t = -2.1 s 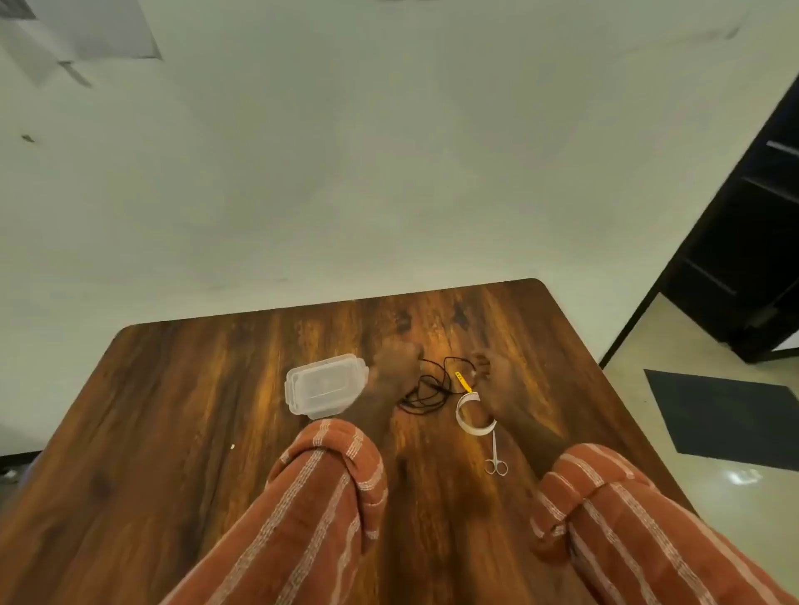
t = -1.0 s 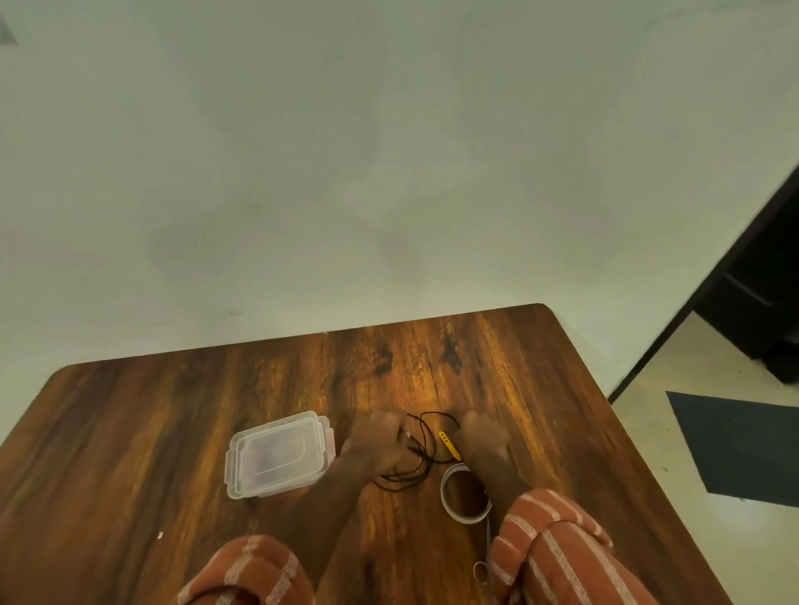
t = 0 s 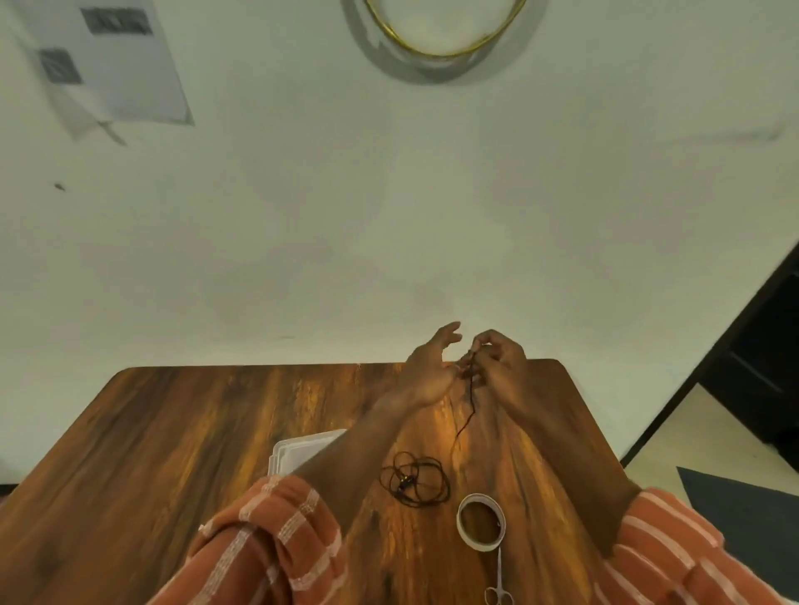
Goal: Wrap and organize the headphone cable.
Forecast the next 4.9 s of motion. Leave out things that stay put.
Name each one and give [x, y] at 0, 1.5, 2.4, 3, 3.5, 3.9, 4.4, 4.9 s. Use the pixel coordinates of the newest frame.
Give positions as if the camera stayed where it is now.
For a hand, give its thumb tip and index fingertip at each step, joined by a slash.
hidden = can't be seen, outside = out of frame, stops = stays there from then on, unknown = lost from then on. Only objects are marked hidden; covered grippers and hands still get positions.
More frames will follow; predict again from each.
black wired earphones with yellow tag: [431, 468] [334, 452] [288, 380] [408, 371] [359, 256] [328, 283] [372, 260] [263, 284]
left hand: [462, 362]/[461, 327] [196, 199]/[239, 170] [161, 102]/[216, 107] [296, 205]/[384, 213] [320, 263]/[333, 278] [244, 146]/[323, 146] [333, 279]/[371, 296] [203, 106]/[250, 148]
right hand: [483, 348]/[472, 350] [320, 341]/[306, 348] [330, 426]/[307, 441] [369, 251]/[356, 270] [401, 240]/[377, 262] [344, 314]/[332, 310] [418, 223]/[391, 255] [335, 382]/[321, 387]

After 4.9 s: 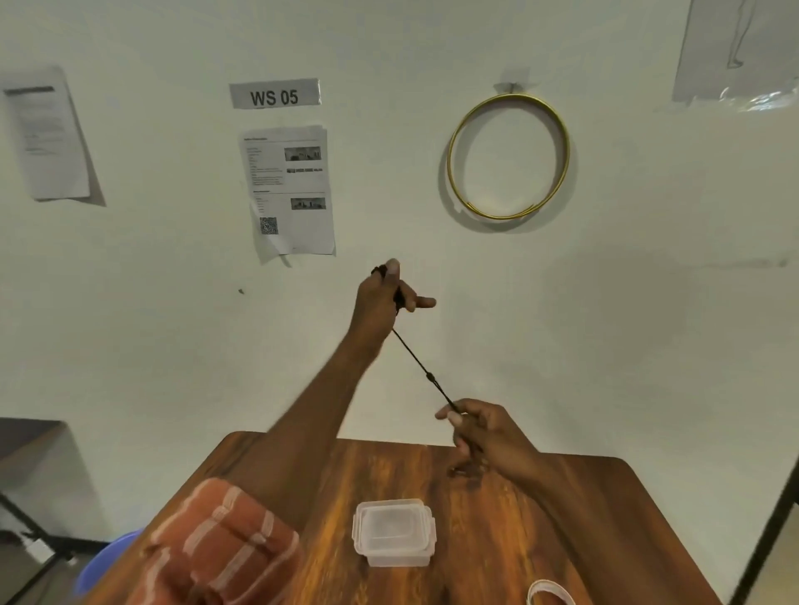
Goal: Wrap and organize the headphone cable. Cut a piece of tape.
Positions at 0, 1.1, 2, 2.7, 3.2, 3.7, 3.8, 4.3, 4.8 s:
black wired earphones with yellow tag: [412, 353] [415, 404] [416, 409] [435, 559] outside outside outside outside outside
left hand: [396, 265]/[411, 282] [415, 372]/[418, 382] [425, 397]/[434, 438] [426, 509]/[441, 552] outside outside outside/[442, 603] outside/[425, 601] [432, 579]/[434, 571]
right hand: [449, 417]/[438, 421] [444, 406]/[436, 417] [428, 436]/[423, 438] [428, 524]/[440, 548] outside outside outside outside outside

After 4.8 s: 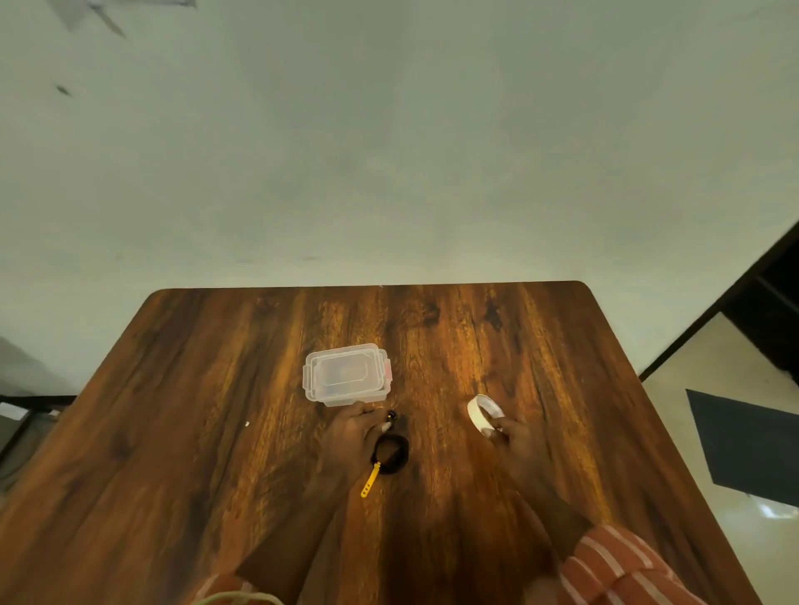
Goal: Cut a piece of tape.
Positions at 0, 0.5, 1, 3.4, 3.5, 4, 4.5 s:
white tape roll: [487, 415] [394, 343] [364, 315] hidden hidden hidden [410, 401]
left hand: [384, 421]/[386, 412] [400, 348]/[383, 310] [334, 294]/[339, 296] unknown
right hand: [487, 434]/[490, 423] [406, 361]/[400, 351] [380, 329]/[376, 317] unknown

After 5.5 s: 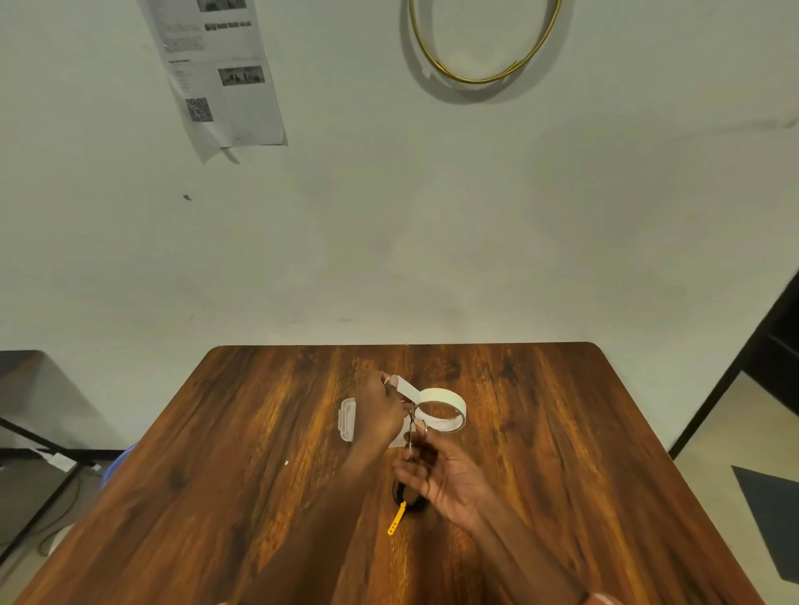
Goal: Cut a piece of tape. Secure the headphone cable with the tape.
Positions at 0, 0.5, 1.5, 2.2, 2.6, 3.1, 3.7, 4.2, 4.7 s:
black wired earphones with yellow tag: [404, 499] [404, 499] [404, 499] [404, 499] [404, 499] [404, 499] [404, 499] [417, 484] [419, 481]
white tape roll: [439, 409] [441, 399] [438, 408] [443, 445] [453, 455] [492, 485] stops
small metal scissors: [411, 434] [414, 418] [436, 458] [512, 525] stops
piece of white tape: hidden hidden hidden hidden [429, 423] [425, 446] [445, 455] [492, 506] [492, 524]
left hand: [392, 380]/[394, 380] [392, 373]/[395, 375] [404, 387]/[402, 377] [422, 414]/[427, 406] [417, 417]/[428, 400] [416, 439]/[423, 439] [435, 449]/[438, 447] [418, 510]/[413, 489] [414, 503]/[410, 503]
right hand: [415, 431]/[404, 440] [416, 408]/[401, 417] [432, 467]/[434, 473] [474, 485]/[490, 458] [454, 467]/[456, 458] [489, 478]/[495, 463] [451, 454]/[445, 452] [495, 507]/[494, 509] [496, 525]/[493, 524]

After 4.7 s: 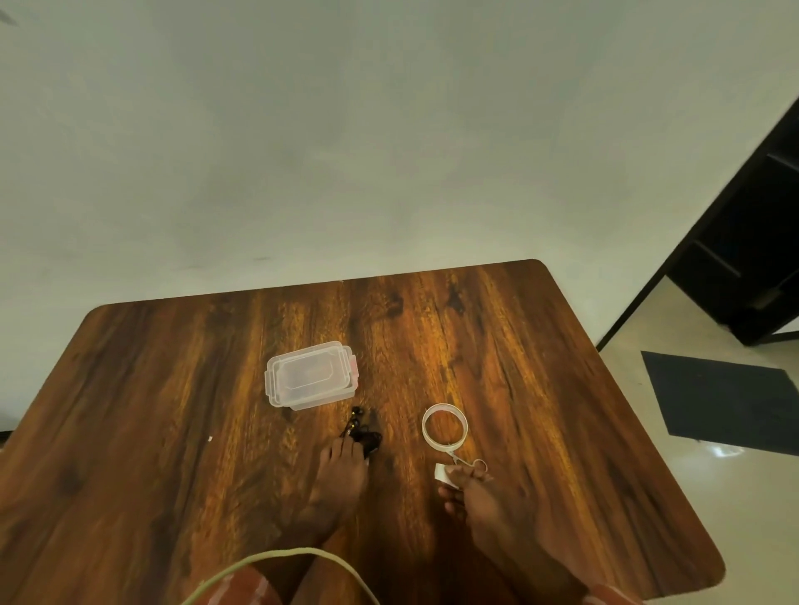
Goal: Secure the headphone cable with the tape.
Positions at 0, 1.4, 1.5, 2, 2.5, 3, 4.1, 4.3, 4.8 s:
black wired earphones with yellow tag: [365, 439] [348, 449] [347, 444] [337, 459] [339, 478] [346, 477] [365, 454] [367, 454] [381, 435]
piece of white tape: [444, 474] [368, 443] [366, 444] [351, 446] [351, 440] [357, 431] [366, 402] [372, 403] [382, 399]
left hand: [361, 463]/[357, 460] [351, 440]/[366, 436] [345, 439]/[358, 434] [339, 434]/[351, 436] [346, 432]/[363, 433] [350, 434]/[353, 457] [357, 408]/[361, 402] [359, 409]/[360, 403] [365, 386]/[375, 391]
right hand: [449, 476]/[445, 474] [376, 464]/[363, 440] [372, 463]/[361, 442] [361, 465]/[351, 445] [356, 442]/[348, 435] [361, 425]/[360, 425] [372, 396]/[358, 387] [369, 400]/[363, 412] [374, 384]/[367, 417]

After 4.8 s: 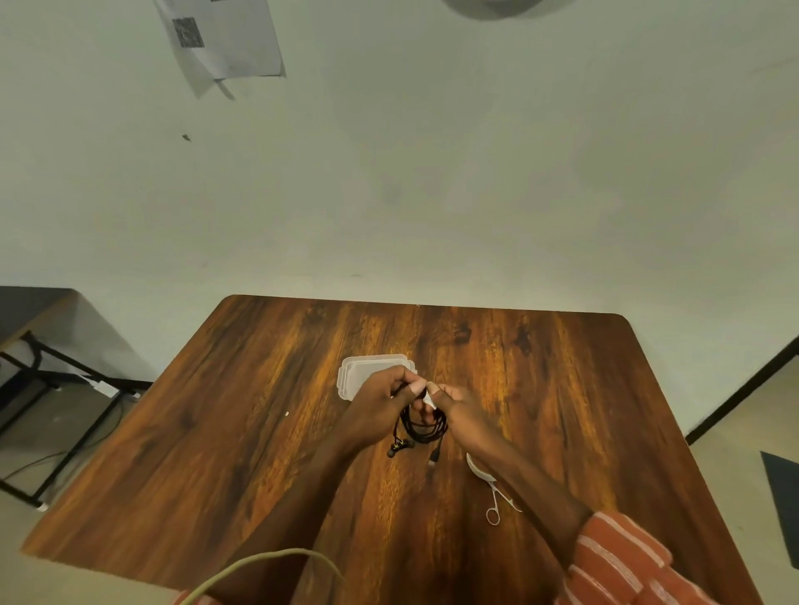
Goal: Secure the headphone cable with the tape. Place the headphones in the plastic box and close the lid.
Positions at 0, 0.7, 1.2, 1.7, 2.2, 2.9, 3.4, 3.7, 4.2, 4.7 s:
black wired earphones with yellow tag: [422, 423] [402, 384] [375, 334] [395, 360] [382, 381] [395, 403] [397, 399] [398, 402] [387, 383] [387, 383]
piece of white tape: [429, 399] [408, 365] [370, 313] [393, 339] [378, 359] [400, 390] [402, 392] [405, 395] [396, 381] [385, 365]
clear plastic box: [363, 383] [377, 381] [370, 371] [404, 410] [404, 407] [404, 407] [404, 407] [404, 407] [404, 407] [424, 405]
clear plastic lid: [370, 373] [376, 375] [376, 375] [413, 412] [328, 394] [352, 374] [374, 375] [378, 375] [430, 387] [432, 407]
left hand: [418, 384]/[425, 391] [345, 386]/[341, 385] [355, 371]/[352, 373] [380, 405]/[386, 415] [294, 401]/[296, 408] [322, 387]/[321, 385] [345, 388]/[344, 384] [353, 391]/[354, 387] [393, 376]/[398, 368] [399, 399]/[400, 399]
right hand: [425, 385]/[415, 411] [419, 376]/[410, 393] [423, 357]/[417, 382] [443, 373]/[432, 394] [424, 379]/[422, 402] [429, 414]/[430, 418] [432, 411]/[443, 404] [442, 432]/[427, 425] [474, 395]/[473, 395] [473, 410]/[475, 413]

